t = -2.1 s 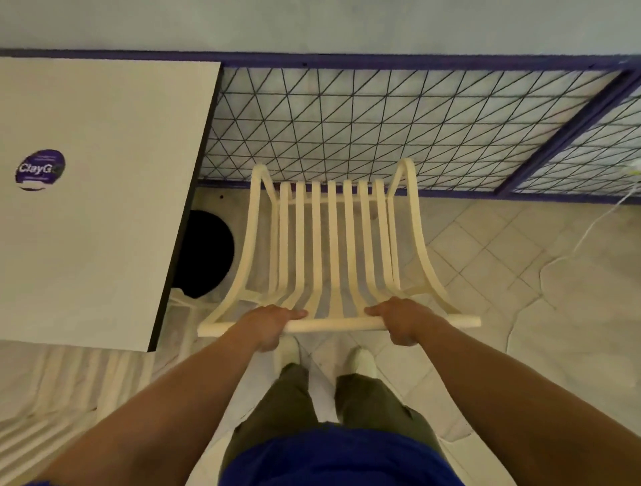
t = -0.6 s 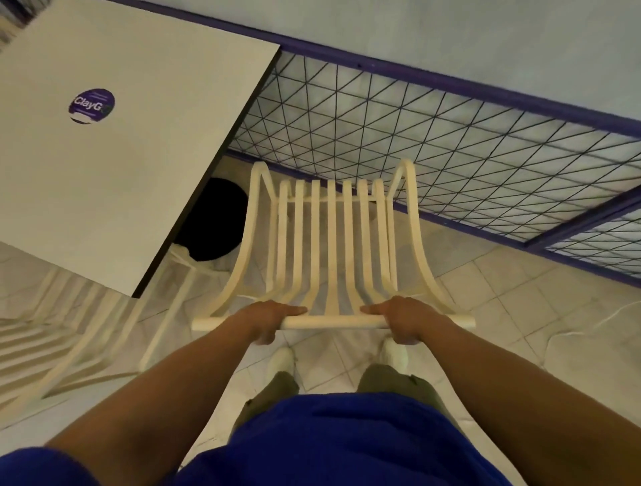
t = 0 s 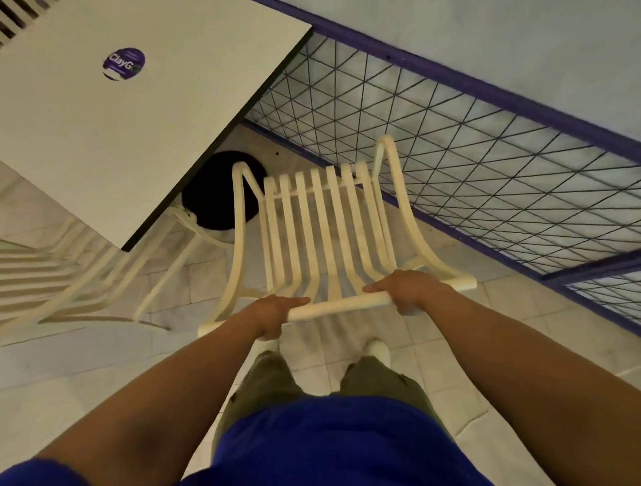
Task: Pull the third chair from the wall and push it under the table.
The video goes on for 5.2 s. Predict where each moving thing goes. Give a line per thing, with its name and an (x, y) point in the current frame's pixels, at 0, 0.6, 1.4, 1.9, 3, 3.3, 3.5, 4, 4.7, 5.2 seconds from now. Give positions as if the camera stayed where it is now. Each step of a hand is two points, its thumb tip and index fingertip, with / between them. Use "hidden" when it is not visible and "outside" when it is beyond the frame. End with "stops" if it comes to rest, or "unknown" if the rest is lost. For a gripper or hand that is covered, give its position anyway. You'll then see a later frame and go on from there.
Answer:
cream slatted armchair: (325, 240) (316, 239) (337, 231) (352, 225) (349, 214) (364, 199) (371, 183) (372, 176) (363, 169) (348, 154)
left hand: (276, 328)/(307, 294) (319, 328)/(323, 294) (314, 325)/(335, 289) (357, 318)/(365, 277) (386, 294)/(384, 257) (397, 281)/(389, 246) (410, 260)/(400, 227) (421, 244)/(406, 214) (408, 236)/(397, 205) (384, 222)/(375, 192)
right hand: (404, 305)/(363, 286) (398, 298)/(377, 277) (417, 285)/(382, 271) (443, 245)/(405, 245) (457, 217)/(425, 221) (457, 198)/(419, 210) (463, 173)/(426, 187) (464, 162)/(430, 173) (452, 153)/(418, 167) (432, 138)/(400, 154)

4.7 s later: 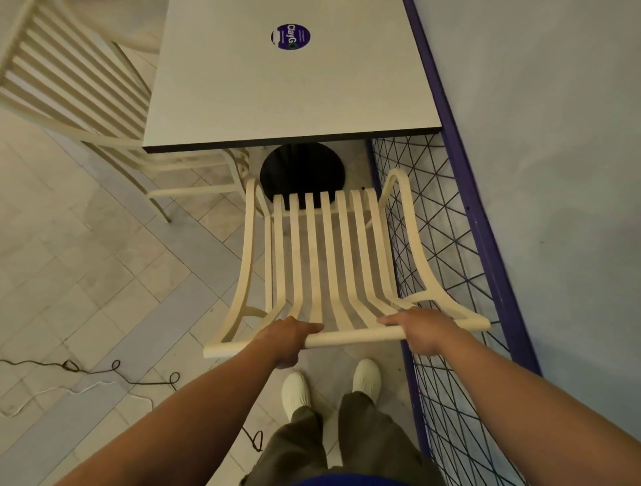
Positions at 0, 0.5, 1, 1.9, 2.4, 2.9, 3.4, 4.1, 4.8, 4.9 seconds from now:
cream slatted armchair: (330, 267) (332, 248) (331, 247) (332, 239) (336, 240) (335, 232) (336, 236) (336, 231) (333, 207) (333, 207)
left hand: (295, 353)/(322, 321) (295, 321)/(322, 293) (288, 316)/(313, 289) (287, 303)/(311, 278) (292, 303)/(317, 278) (294, 291)/(319, 267) (296, 297)/(319, 274) (296, 292)/(320, 267) (304, 289)/(294, 256) (279, 295)/(265, 264)
right hand: (412, 338)/(376, 314) (411, 307)/(375, 289) (408, 303)/(375, 284) (406, 291)/(374, 273) (414, 292)/(378, 274) (413, 280)/(379, 262) (415, 286)/(381, 268) (416, 280)/(381, 263) (329, 274)/(324, 249) (300, 281)/(296, 257)

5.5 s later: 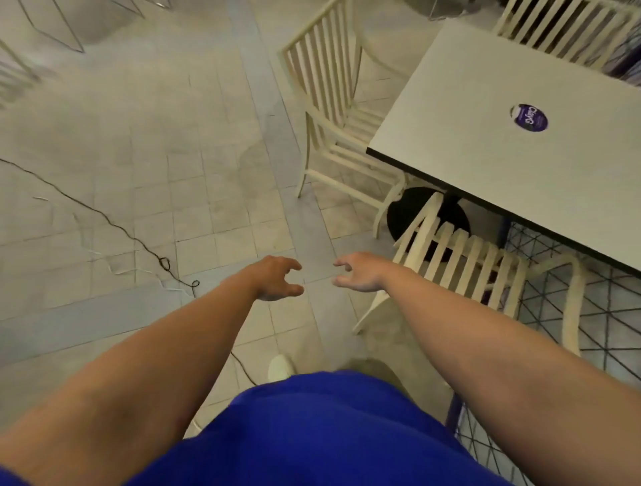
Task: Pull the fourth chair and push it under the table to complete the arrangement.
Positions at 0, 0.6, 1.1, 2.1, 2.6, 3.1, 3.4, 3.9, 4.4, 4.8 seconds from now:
cream slatted armchair: (346, 120) (346, 120) (346, 120) (346, 120) (359, 106) (358, 123) (362, 129) (374, 142) (378, 150) (379, 148)
left hand: (303, 289)/(299, 266) (234, 184)/(237, 179) (193, 98)/(199, 98) outside outside/(339, 8) (336, 15)/(337, 28) (343, 17)/(343, 32) (351, 21)/(351, 36) (352, 23)/(353, 37) (350, 8)/(353, 22)
right hand: (331, 279)/(335, 261) (263, 188)/(275, 184) (222, 103)/(237, 106) outside (295, 34)/(312, 41) (297, 54)/(310, 55) (303, 56)/(314, 58) (313, 61)/(325, 64) (314, 62)/(327, 66) (319, 45)/(326, 50)

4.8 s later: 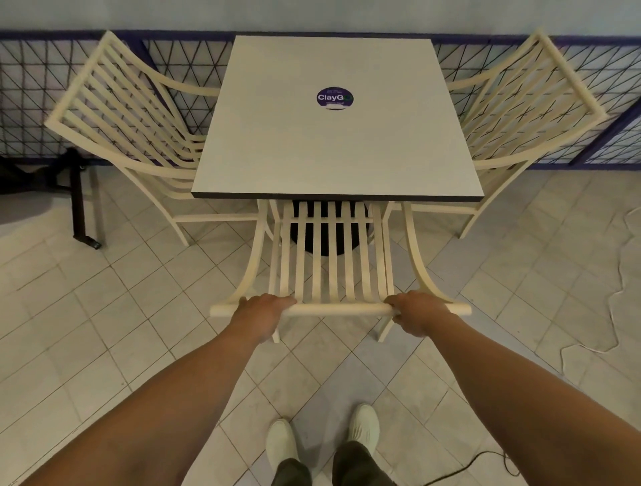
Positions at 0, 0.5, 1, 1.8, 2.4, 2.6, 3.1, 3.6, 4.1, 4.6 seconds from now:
cream slatted armchair: (333, 261) (332, 259) (320, 256) stops
cream slatted armchair: (155, 140) (155, 140) (155, 140) (155, 140) (155, 140) (155, 140) (155, 140) (155, 140) (155, 113) (177, 129)
left hand: (266, 318)/(293, 301) (265, 315)/(291, 300) (304, 371)/(304, 338) outside outside outside outside outside (75, 59)/(101, 56) (106, 69)/(116, 82)
right hand: (396, 316)/(386, 307) (390, 317)/(385, 305) (310, 364)/(309, 338) outside/(68, 441) outside outside outside outside (63, 83)/(91, 84) (82, 108)/(105, 104)

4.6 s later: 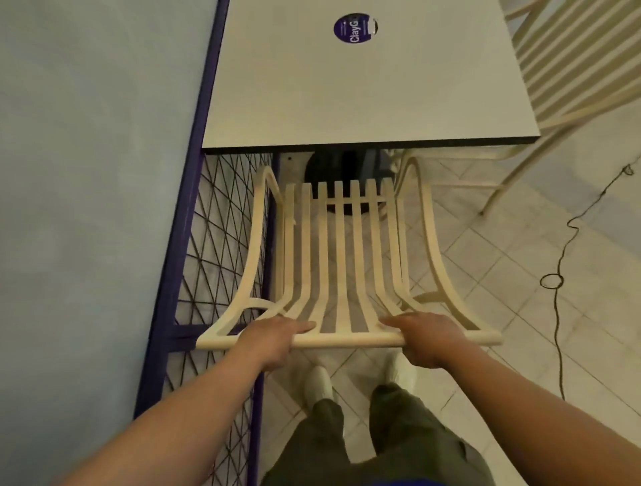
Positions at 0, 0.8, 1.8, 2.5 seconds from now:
cream slatted armchair: (340, 261) (332, 256) (330, 250) (329, 250)
left hand: (284, 346)/(316, 316) (264, 330)/(303, 302) (262, 321)/(299, 294) (279, 335)/(298, 298)
right hand: (403, 345)/(379, 315) (385, 330)/(361, 306) (381, 324)/(355, 300) (374, 331)/(357, 304)

